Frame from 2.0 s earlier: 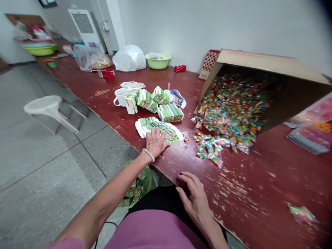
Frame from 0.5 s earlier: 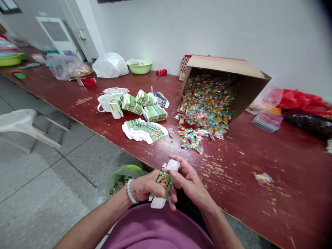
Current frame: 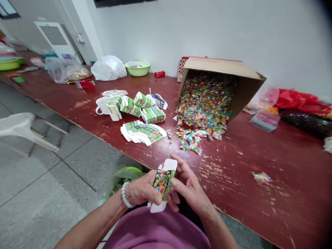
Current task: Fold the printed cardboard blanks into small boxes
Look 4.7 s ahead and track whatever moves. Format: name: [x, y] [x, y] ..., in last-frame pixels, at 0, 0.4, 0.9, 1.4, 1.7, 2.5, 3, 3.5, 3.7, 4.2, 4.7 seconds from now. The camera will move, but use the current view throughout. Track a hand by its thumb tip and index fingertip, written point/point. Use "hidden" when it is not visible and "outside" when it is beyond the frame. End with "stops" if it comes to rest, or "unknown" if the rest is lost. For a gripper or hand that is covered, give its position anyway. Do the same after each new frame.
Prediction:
green printed cardboard box: [163, 184] [164, 181] [165, 182] [166, 187] [167, 177] [164, 183] [160, 185] [162, 183] [161, 183] [162, 187] [132, 207]
left hand: [162, 205]/[175, 194] [165, 195]/[179, 187] [171, 189]/[173, 196] [173, 203]/[171, 201] [176, 180]/[175, 183] [168, 173]/[169, 173] [162, 165]/[172, 169] [165, 164]/[175, 167] [165, 165]/[174, 169] [168, 177]/[171, 172] [134, 210]/[138, 200]
right hand: [171, 180]/[172, 156] [172, 176]/[176, 154] [175, 179]/[172, 179] [174, 182]/[175, 184] [176, 170]/[174, 173] [172, 171]/[173, 167] [170, 174]/[169, 177] [168, 170]/[169, 172] [168, 171]/[167, 175] [178, 155]/[177, 156] [183, 155]/[185, 155]

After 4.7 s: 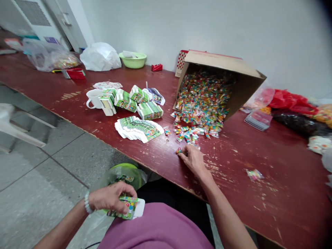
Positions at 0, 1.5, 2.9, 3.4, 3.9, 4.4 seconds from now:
green printed cardboard box: [127, 208] [162, 172] [159, 179] [156, 180] [157, 182] [158, 185]
left hand: [130, 211]/[134, 200] [168, 177]/[168, 170] [168, 175]/[168, 167] [159, 165]/[162, 163] [160, 165]/[165, 165] [163, 166]/[169, 164]
right hand: [180, 153]/[182, 153] [173, 170]/[166, 162] [172, 170]/[168, 169] [166, 174]/[165, 177] [165, 172]/[164, 172] [164, 174]/[164, 174]

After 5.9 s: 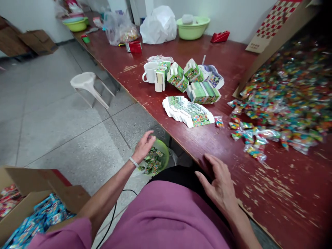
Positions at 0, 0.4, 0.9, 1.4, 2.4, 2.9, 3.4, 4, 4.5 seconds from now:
green printed cardboard box: [200, 116] [200, 116] [200, 116] [199, 114] [217, 171] [218, 164] [218, 167] [211, 175] [207, 171]
left hand: [157, 136]/[158, 132] [199, 123]/[195, 113] [199, 123]/[193, 116] [197, 122]/[194, 114] [231, 193]/[238, 195] [246, 185]/[234, 186] [231, 171]/[226, 153] [229, 165]/[221, 154] [219, 151]/[227, 161]
right hand: [198, 171]/[205, 156] [200, 168]/[201, 157] [202, 167]/[202, 157] [202, 167]/[201, 158] [238, 165]/[224, 153] [243, 169]/[230, 159] [237, 166]/[235, 159] [235, 168]/[232, 170] [225, 165]/[222, 166]

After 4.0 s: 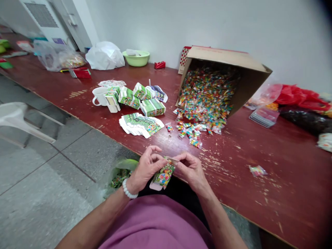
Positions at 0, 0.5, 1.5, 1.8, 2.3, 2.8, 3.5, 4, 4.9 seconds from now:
green printed cardboard box: [163, 174] [162, 173] [159, 187] [146, 187] [152, 167] [158, 176] stops
small colorful candy packet: [196, 142] [196, 142] [195, 143] [194, 143] [174, 166] hidden hidden hidden hidden
left hand: [168, 161]/[165, 155] [163, 153]/[174, 158] [165, 177]/[167, 173] [149, 183]/[148, 180] [153, 168]/[149, 164] [166, 172]/[167, 166] [159, 160]/[163, 161] [159, 160]/[167, 157] [158, 160]/[163, 162]
right hand: [173, 162]/[173, 164] [167, 162]/[168, 164] [195, 143]/[198, 140] [195, 145]/[198, 146] [180, 161]/[179, 161] [176, 161]/[174, 157] [164, 170]/[163, 170] [161, 168]/[162, 168] [154, 186]/[155, 162]

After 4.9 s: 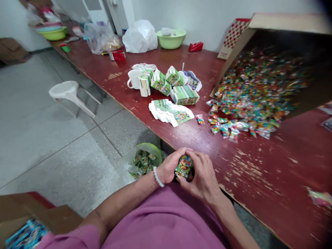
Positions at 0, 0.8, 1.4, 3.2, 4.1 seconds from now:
green printed cardboard box: [182, 115] [182, 115] [182, 115] [194, 164] [191, 169]
left hand: [188, 150]/[192, 153] [175, 127]/[173, 119] [183, 120]/[176, 115] [209, 172]/[212, 177] [207, 176]/[203, 183]
right hand: [179, 174]/[184, 151] [193, 163]/[193, 156] [195, 162]/[193, 157] [204, 164]/[206, 157] [207, 167]/[207, 170]

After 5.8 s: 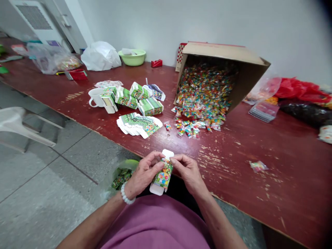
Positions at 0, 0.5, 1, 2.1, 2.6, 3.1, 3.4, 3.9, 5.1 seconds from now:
green printed cardboard box: [162, 174] [161, 177] [160, 174] [146, 187] [146, 171] [153, 174] [152, 169] [149, 172] [150, 177]
small colorful candy packet: [167, 126] [167, 126] [167, 126] [165, 123] [153, 157] hidden hidden hidden hidden
left hand: [167, 164]/[166, 160] [165, 164]/[160, 155] [161, 154]/[172, 155] [146, 185]/[145, 177] [148, 173]/[151, 168] [159, 172]/[160, 167] [153, 159]/[159, 158] [149, 157]/[157, 158] [154, 158]/[161, 158]
right hand: [171, 161]/[170, 164] [170, 163]/[172, 164] [165, 165]/[166, 166] [167, 130]/[163, 126] [159, 157]/[160, 152] [158, 161]/[156, 155] [163, 160]/[161, 156] [157, 164]/[156, 163] [154, 170]/[153, 168]

